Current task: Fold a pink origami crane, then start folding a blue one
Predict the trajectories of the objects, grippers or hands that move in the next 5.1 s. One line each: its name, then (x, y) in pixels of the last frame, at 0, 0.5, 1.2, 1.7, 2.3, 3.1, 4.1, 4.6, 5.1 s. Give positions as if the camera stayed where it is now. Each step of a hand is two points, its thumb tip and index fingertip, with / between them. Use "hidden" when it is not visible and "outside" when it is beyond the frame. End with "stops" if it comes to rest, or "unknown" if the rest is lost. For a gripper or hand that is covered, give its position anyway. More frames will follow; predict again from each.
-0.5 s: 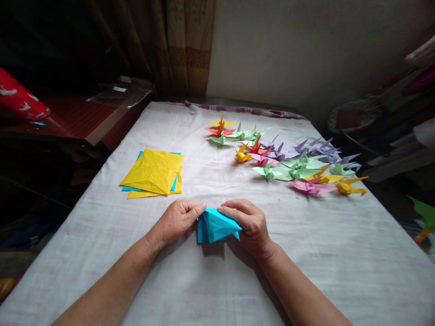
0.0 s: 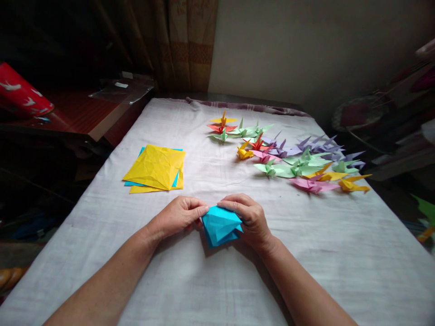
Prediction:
folded blue origami paper: (221, 225) (215, 197) (222, 203) (215, 215) (211, 216) (221, 204) stops
left hand: (215, 209)/(210, 219) (206, 189)/(204, 194) (210, 200)/(212, 197) (212, 203)/(211, 203) (205, 195)/(203, 204) (213, 212)/(220, 201) (207, 210)/(217, 195) (202, 207)/(209, 192) (205, 219)/(212, 200)
right hand: (226, 211)/(216, 205) (240, 197)/(233, 187) (231, 202)/(228, 198) (224, 211)/(219, 207) (226, 207)/(222, 200) (236, 196)/(229, 188) (217, 234)/(215, 207) (219, 239)/(217, 211) (220, 240)/(217, 211)

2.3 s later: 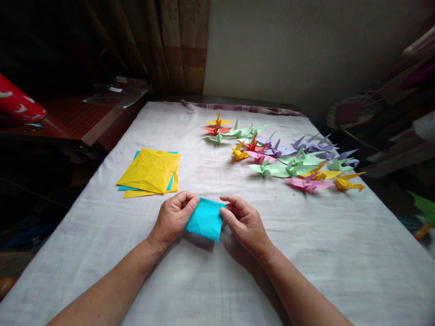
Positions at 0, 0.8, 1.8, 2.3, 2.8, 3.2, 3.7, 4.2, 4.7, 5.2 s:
folded blue origami paper: (206, 219) (216, 206) (215, 206) (213, 205) (214, 205) (214, 205) (214, 204) (210, 206) (209, 201) (208, 206)
left hand: (199, 198)/(198, 207) (209, 215)/(216, 203) (202, 212)/(212, 197) (197, 210)/(204, 194) (201, 221)/(207, 202) (207, 218)/(208, 204) (200, 211)/(206, 207) (210, 222)/(209, 210) (201, 214)/(209, 213) (197, 212)/(208, 205)
right hand: (221, 210)/(217, 202) (231, 198)/(225, 190) (212, 237)/(210, 209) (215, 242)/(212, 213) (215, 243)/(213, 213) (225, 220)/(220, 203) (231, 206)/(221, 200) (224, 214)/(220, 212) (229, 203)/(216, 190) (222, 219)/(215, 214)

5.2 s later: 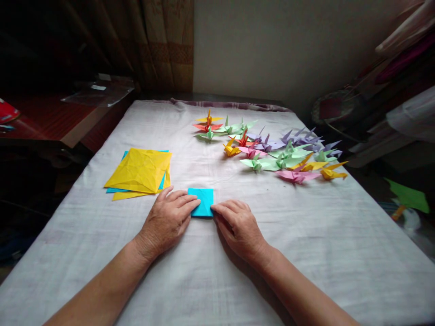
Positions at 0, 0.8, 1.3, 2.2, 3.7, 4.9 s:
left hand: (190, 211)/(202, 203) (202, 218)/(202, 212) (198, 213)/(200, 211) (193, 210)/(196, 205) (182, 201)/(189, 197) (190, 220)/(197, 209)
right hand: (216, 215)/(209, 210) (209, 219)/(208, 208) (211, 212)/(209, 207) (210, 203)/(212, 207) (211, 202)/(208, 203) (201, 219)/(199, 214)

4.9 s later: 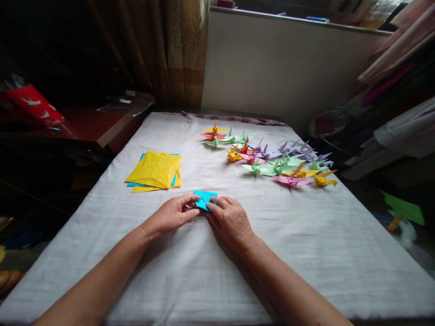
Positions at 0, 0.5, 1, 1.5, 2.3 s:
left hand: (198, 211)/(204, 203) (199, 214)/(200, 213) (200, 216)/(201, 212) (201, 209)/(198, 210) (201, 205)/(207, 204)

